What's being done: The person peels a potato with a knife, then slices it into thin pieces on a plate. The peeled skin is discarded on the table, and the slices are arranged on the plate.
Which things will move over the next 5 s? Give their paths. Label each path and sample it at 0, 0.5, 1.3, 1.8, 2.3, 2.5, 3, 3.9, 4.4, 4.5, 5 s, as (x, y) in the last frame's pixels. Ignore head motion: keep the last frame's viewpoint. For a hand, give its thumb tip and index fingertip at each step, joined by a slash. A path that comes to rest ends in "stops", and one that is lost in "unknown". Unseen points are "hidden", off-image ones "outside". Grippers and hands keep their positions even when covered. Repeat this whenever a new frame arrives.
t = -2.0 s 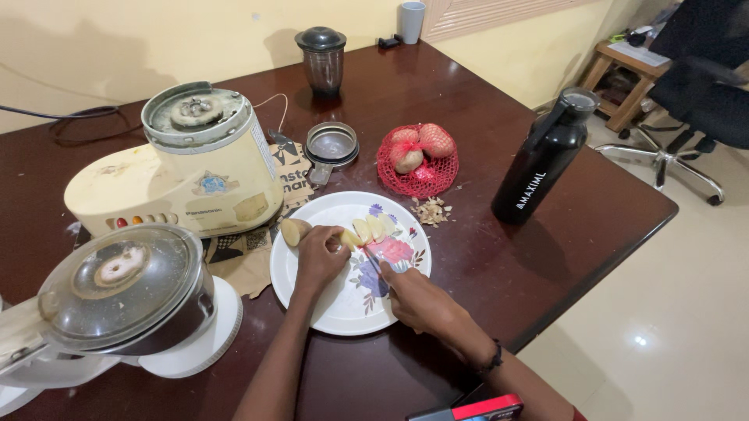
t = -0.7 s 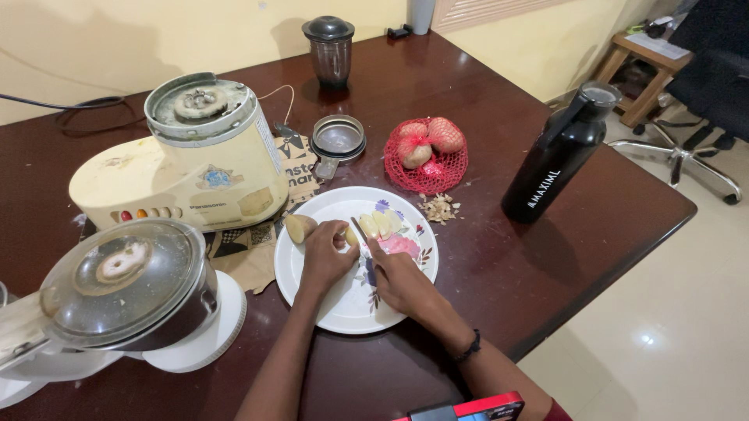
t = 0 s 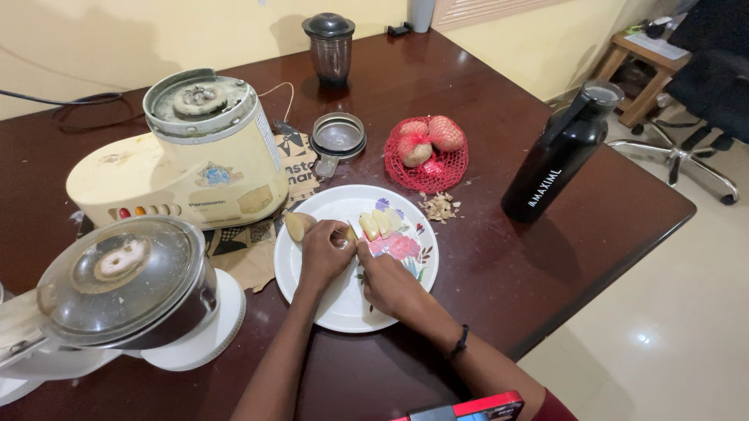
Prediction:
small kitchen knife: (359, 240) (358, 239) (363, 242) (375, 263) (368, 240) (360, 239) (359, 241) (366, 257) (366, 244) (360, 243) (357, 243)
right hand: (372, 278)/(365, 241) (371, 281)/(367, 238) (374, 280)/(369, 247) (400, 292)/(383, 261) (383, 272)/(374, 238) (375, 271)/(367, 237) (371, 276)/(368, 240) (387, 291)/(378, 259) (380, 276)/(371, 241) (375, 274)/(368, 241) (370, 268)/(362, 236)

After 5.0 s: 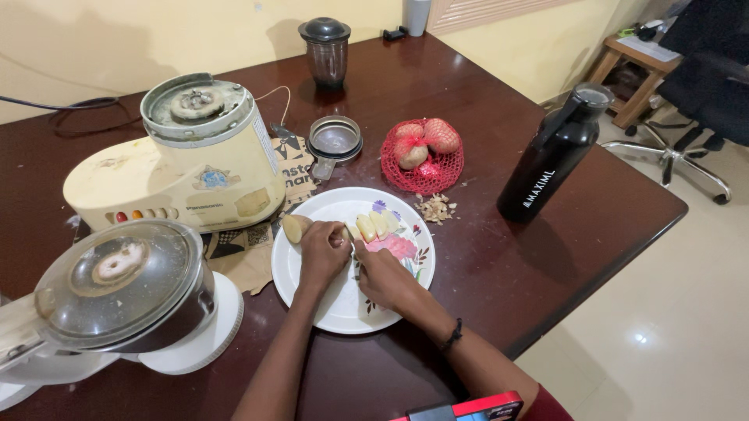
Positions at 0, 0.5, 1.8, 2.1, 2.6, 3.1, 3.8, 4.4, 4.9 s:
small kitchen knife: (355, 246) (357, 247) (354, 248) (352, 251) (369, 271) (357, 251) (352, 229) (353, 240) (349, 237)
peeled potato piece: (343, 235) (344, 238) (342, 240) (340, 240) (345, 241) (342, 241) (331, 250) stops
left hand: (347, 240)/(343, 223) (349, 243)/(340, 230) (347, 249)/(339, 243) (344, 247)/(338, 244) (344, 249)/(337, 248) (340, 245)/(337, 242) (329, 255)/(326, 250) stops
right hand: (367, 270)/(359, 238) (372, 276)/(363, 246) (367, 280)/(361, 247) (368, 287)/(360, 248) (389, 303)/(378, 269) (372, 281)/(362, 248) (361, 249)/(350, 228) (364, 260)/(347, 231) (366, 266)/(350, 228)

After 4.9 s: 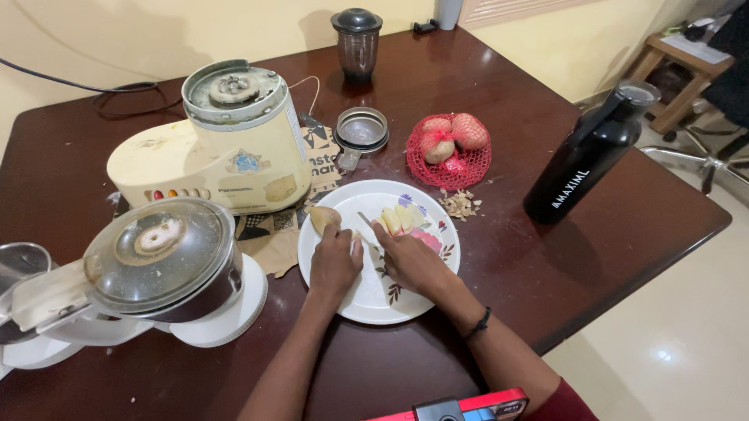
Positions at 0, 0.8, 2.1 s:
right hand: (390, 257)/(376, 219) (393, 270)/(380, 234) (389, 274)/(381, 234)

